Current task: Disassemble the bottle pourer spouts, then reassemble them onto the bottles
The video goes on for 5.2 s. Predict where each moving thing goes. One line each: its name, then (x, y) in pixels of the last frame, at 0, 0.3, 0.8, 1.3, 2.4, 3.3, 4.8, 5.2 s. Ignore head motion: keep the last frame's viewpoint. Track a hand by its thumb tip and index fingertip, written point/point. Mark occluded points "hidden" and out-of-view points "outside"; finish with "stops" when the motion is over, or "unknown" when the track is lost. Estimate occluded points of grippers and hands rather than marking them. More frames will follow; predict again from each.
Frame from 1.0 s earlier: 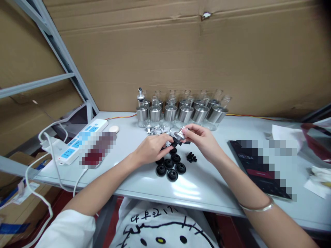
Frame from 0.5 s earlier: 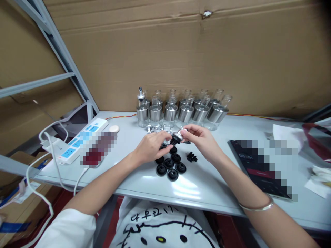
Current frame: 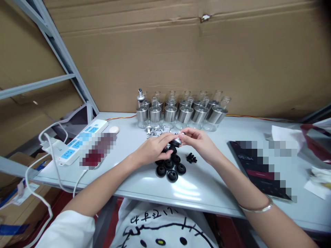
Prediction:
silver pourer spout with black stopper: (177, 141) (176, 140) (176, 140) (176, 140) (171, 140) (170, 140) (170, 145) (170, 144)
left hand: (169, 150)/(179, 138) (169, 148)/(178, 139) (169, 148)/(177, 139) (170, 147)/(177, 139) (172, 146)/(174, 135) (169, 145)/(164, 146) (167, 151)/(162, 151) (167, 149)/(164, 148)
right hand: (177, 135)/(178, 136) (177, 135)/(178, 136) (177, 135)/(177, 136) (176, 135)/(177, 137) (175, 142)/(172, 138) (173, 146)/(170, 139) (174, 152)/(174, 147) (175, 150)/(174, 144)

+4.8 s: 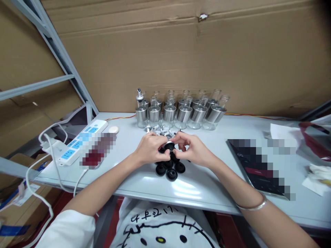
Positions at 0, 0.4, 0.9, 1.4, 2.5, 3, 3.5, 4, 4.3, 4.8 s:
silver pourer spout with black stopper: (169, 145) (169, 143) (173, 136) (172, 139) (170, 147) (172, 146) (173, 145) (172, 143) (171, 142) (170, 145)
black spout lever cap: hidden hidden hidden hidden (184, 142) (182, 137) (179, 134) stops
left hand: (166, 150)/(162, 150) (166, 148)/(164, 147) (168, 143)/(172, 134) (173, 148)/(174, 141) (170, 152)/(173, 145) (170, 152)/(173, 146) (174, 152)/(173, 146) (170, 149)/(172, 144) (168, 147)/(171, 144) (168, 150)/(168, 149)
right hand: (174, 151)/(173, 146) (174, 149)/(173, 144) (174, 143)/(177, 138) (176, 142)/(176, 140) (189, 144)/(187, 145) (181, 138)/(186, 139) (177, 141)/(185, 141) (176, 141)/(184, 141) (175, 141)/(183, 142) (176, 144)/(181, 144)

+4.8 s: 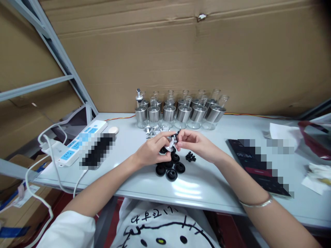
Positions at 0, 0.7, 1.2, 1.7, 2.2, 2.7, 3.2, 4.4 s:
silver pourer spout with black stopper: (170, 145) (169, 148) (169, 147) (169, 148) (173, 153) (169, 143) (171, 144) (171, 149)
black spout lever cap: (177, 136) (175, 140) (174, 140) (175, 141) (178, 146) (175, 136) (177, 133) (177, 142)
left hand: (167, 151)/(167, 149) (166, 152)/(165, 151) (166, 152)/(165, 151) (168, 152)/(166, 153) (174, 159)/(168, 157) (168, 150)/(167, 147) (170, 151)/(171, 148) (170, 155)/(168, 152)
right hand: (176, 144)/(181, 144) (176, 147)/(168, 143) (176, 146)/(169, 143) (175, 149)/(166, 143) (178, 157)/(169, 147) (178, 142)/(178, 139) (180, 137)/(180, 134) (178, 150)/(168, 143)

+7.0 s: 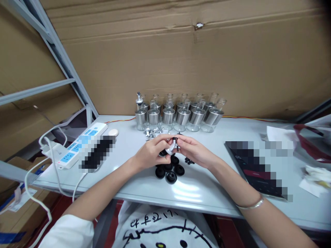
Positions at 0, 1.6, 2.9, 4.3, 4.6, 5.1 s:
silver pourer spout with black stopper: (171, 147) (188, 129) (190, 128) (179, 132) (176, 133) (175, 135)
black spout lever cap: (175, 141) (197, 124) (199, 123) (188, 126) (185, 127) (183, 126)
glass bottle with steel sleeve: (154, 117) (144, 127) (161, 148) stops
left hand: (167, 152)/(171, 150) (151, 135)/(155, 130) (163, 157)/(166, 141) (163, 155)/(164, 139) (164, 156)/(164, 140) (162, 155)/(162, 138)
right hand: (176, 140)/(169, 142) (196, 123)/(189, 127) (191, 127)/(197, 120) (181, 130)/(185, 123) (180, 131)/(182, 124) (187, 132)/(190, 117)

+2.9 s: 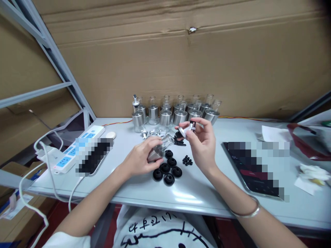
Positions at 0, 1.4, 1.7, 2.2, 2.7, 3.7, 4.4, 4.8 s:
silver pourer spout with black stopper: (185, 130) (174, 134) (171, 136) (171, 138) (150, 92) (151, 101) stops
black spout lever cap: (193, 125) (182, 129) (179, 130) (179, 129) (150, 84) (151, 95) (149, 96) (149, 96)
glass bottle with steel sleeve: (158, 150) (157, 149) (157, 149) (155, 150) (151, 110) (152, 116) (151, 118) (151, 118)
left hand: (160, 159)/(163, 144) (161, 157)/(161, 141) (161, 158)/(161, 142) (159, 158)/(158, 141) (157, 112)/(149, 101) (157, 119)/(152, 109) (151, 131)/(152, 127) (160, 143)/(160, 144)
right hand: (186, 129)/(192, 122) (177, 132)/(181, 125) (175, 134)/(178, 126) (182, 134)/(185, 119) (190, 129)/(192, 117) (186, 129)/(185, 120) (169, 140)/(167, 141) (166, 146)/(161, 147)

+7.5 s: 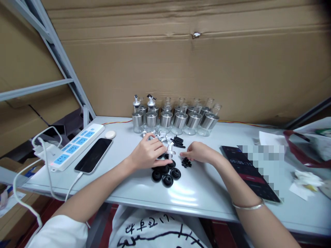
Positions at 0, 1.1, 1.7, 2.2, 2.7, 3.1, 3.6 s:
right hand: (181, 154)/(191, 160) (175, 141)/(178, 140) (175, 143)/(174, 140) (175, 143)/(173, 141) (174, 144)/(171, 141) (175, 141)/(169, 145) (175, 144)/(171, 146)

